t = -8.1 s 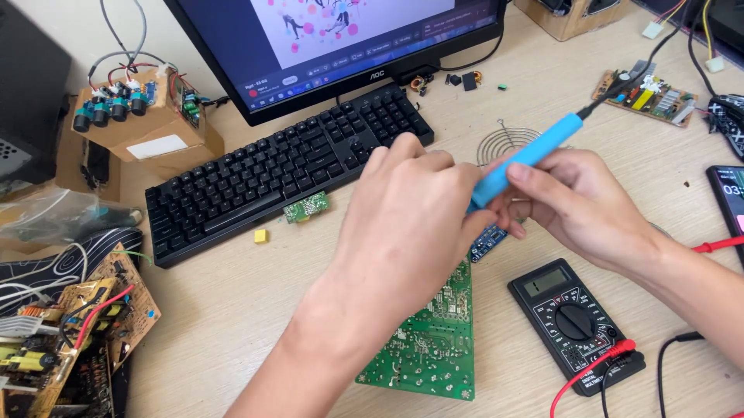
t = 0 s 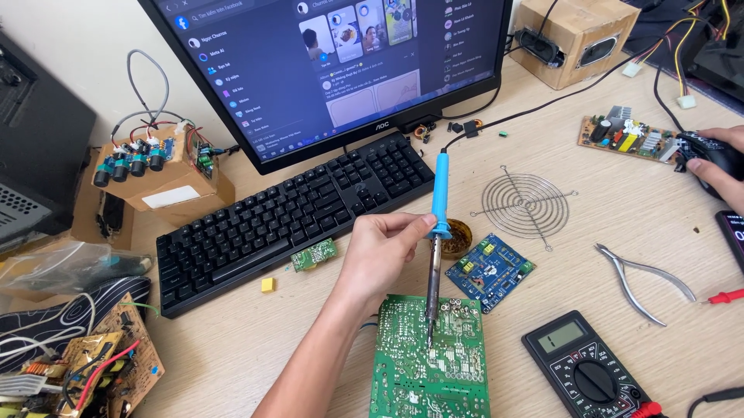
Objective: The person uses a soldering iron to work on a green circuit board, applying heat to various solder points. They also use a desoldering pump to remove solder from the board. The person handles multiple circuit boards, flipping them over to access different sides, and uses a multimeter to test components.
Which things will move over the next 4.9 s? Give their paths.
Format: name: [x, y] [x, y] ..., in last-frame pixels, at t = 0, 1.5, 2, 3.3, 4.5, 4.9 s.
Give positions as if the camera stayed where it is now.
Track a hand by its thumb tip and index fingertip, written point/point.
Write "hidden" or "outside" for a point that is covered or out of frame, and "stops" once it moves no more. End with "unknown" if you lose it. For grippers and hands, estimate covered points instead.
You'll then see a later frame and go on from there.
blue-handled soldering iron: [439, 231] [442, 230] [443, 230] [441, 230] [447, 244] [447, 241]
left hand: [434, 217]/[441, 225] [436, 216]/[443, 221] [436, 217]/[444, 225] [437, 217]/[443, 221] [449, 235]/[445, 240] [447, 230]/[449, 245]

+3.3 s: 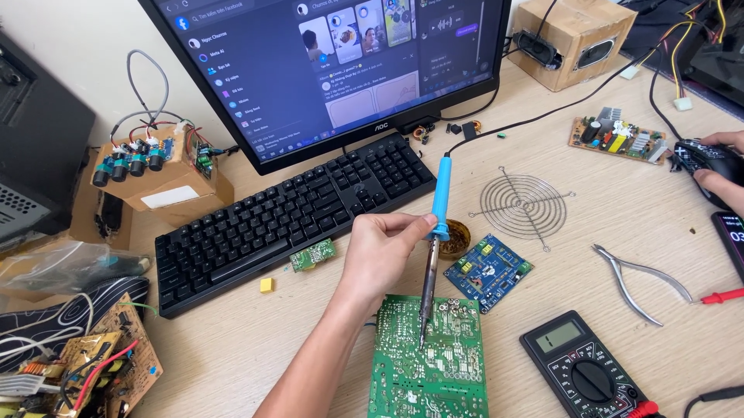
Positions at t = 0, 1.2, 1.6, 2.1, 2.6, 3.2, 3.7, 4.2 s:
blue-handled soldering iron: [438, 231] [445, 245] [444, 242] [446, 238] [442, 234] stops
left hand: [435, 218]/[440, 222] [446, 235]/[442, 241] [445, 231]/[446, 246] [447, 226]/[452, 239] [443, 223]/[446, 237] stops

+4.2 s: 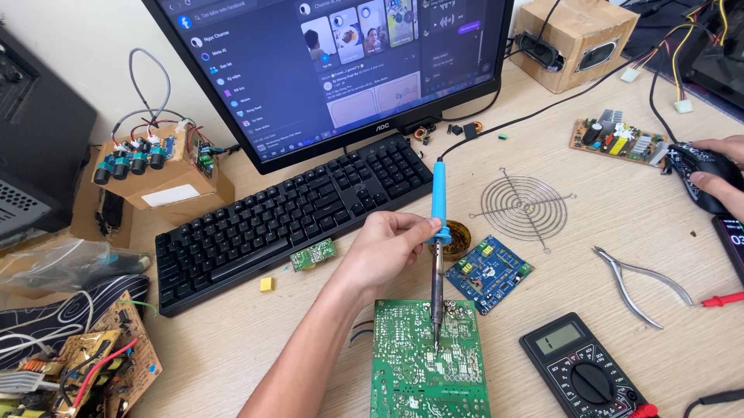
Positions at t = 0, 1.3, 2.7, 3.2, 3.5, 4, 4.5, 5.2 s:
blue-handled soldering iron: [439, 235] [441, 235] [561, 272] [560, 280] [556, 277] [563, 287] [584, 279] [584, 279]
large green circuit board: [429, 368] [429, 368] [428, 376] [429, 380] [430, 373] [442, 370] [444, 361] [418, 331]
black computer mouse: [704, 172] [688, 167] [688, 167] hidden hidden hidden hidden hidden
left hand: [440, 222]/[445, 236] [443, 221]/[446, 238] [373, 398]/[381, 411] [377, 406]/[385, 408] [372, 394]/[389, 396] [381, 400]/[400, 397] [385, 383]/[396, 386] [362, 358]/[386, 348]
right hand: [693, 172]/[692, 144] [668, 165]/[675, 125] [558, 247]/[555, 260] [561, 257]/[555, 266] [557, 254]/[552, 264] [579, 257]/[560, 273] [594, 243]/[574, 264] [595, 243]/[576, 265]

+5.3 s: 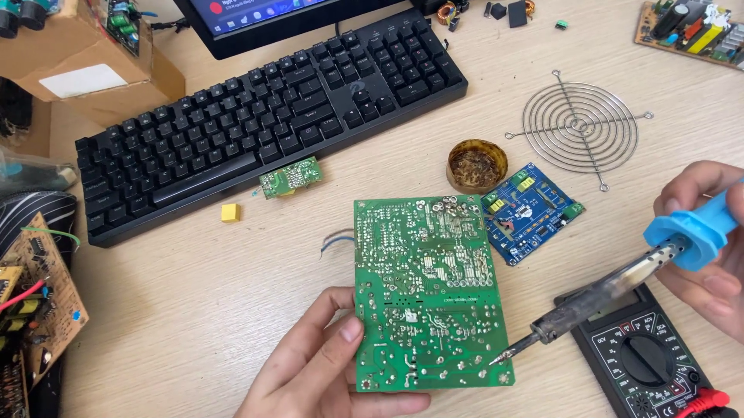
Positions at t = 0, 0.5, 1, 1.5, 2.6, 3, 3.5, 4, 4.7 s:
blue-handled soldering iron: [685, 239] [708, 224] [716, 229] [717, 231] [710, 229] [714, 232] [707, 229] [708, 225] [699, 222]
large green circuit board: [429, 293] [416, 299] [407, 320] [376, 306] [391, 288] [384, 281] [389, 276] [391, 267] [316, 238]
left hand: [359, 324]/[384, 308] [365, 355]/[375, 314] [399, 405]/[385, 364] [335, 377]/[332, 322] [343, 369]/[299, 244] [253, 289]/[206, 217] [353, 372]/[373, 380] [360, 353]/[374, 367] [314, 334]/[318, 349]
right hand: [725, 188]/[673, 215] [743, 186]/[700, 200] outside/[714, 202] outside/[708, 208] outside/[703, 208] outside/[704, 209] outside/[699, 205] outside/[701, 202] [742, 174]/[697, 200]

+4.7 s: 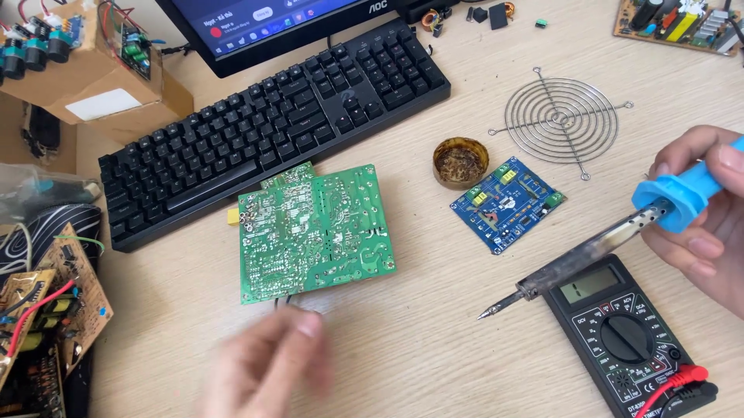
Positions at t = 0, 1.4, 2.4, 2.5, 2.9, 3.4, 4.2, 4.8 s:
blue-handled soldering iron: [671, 201] [603, 271] [611, 267] [606, 264] [612, 266] [620, 259] [648, 267] [638, 261]
large green circuit board: [314, 233] [443, 303] [413, 275] [400, 271] [403, 273] [406, 276] stops
left hand: [314, 321]/[318, 335] [394, 363]/[440, 343] [393, 347]/[407, 318] [391, 343]/[403, 312] [399, 349]/[403, 304] [405, 355]/[400, 307] [410, 365]/[403, 314] [409, 367]/[401, 315]
right hand: [705, 153]/[668, 181] [627, 235]/[600, 244] [649, 234]/[612, 235] [652, 226]/[609, 230] [647, 230]/[609, 226] [644, 222]/[617, 222] [658, 285]/[654, 224] [659, 262]/[644, 219]

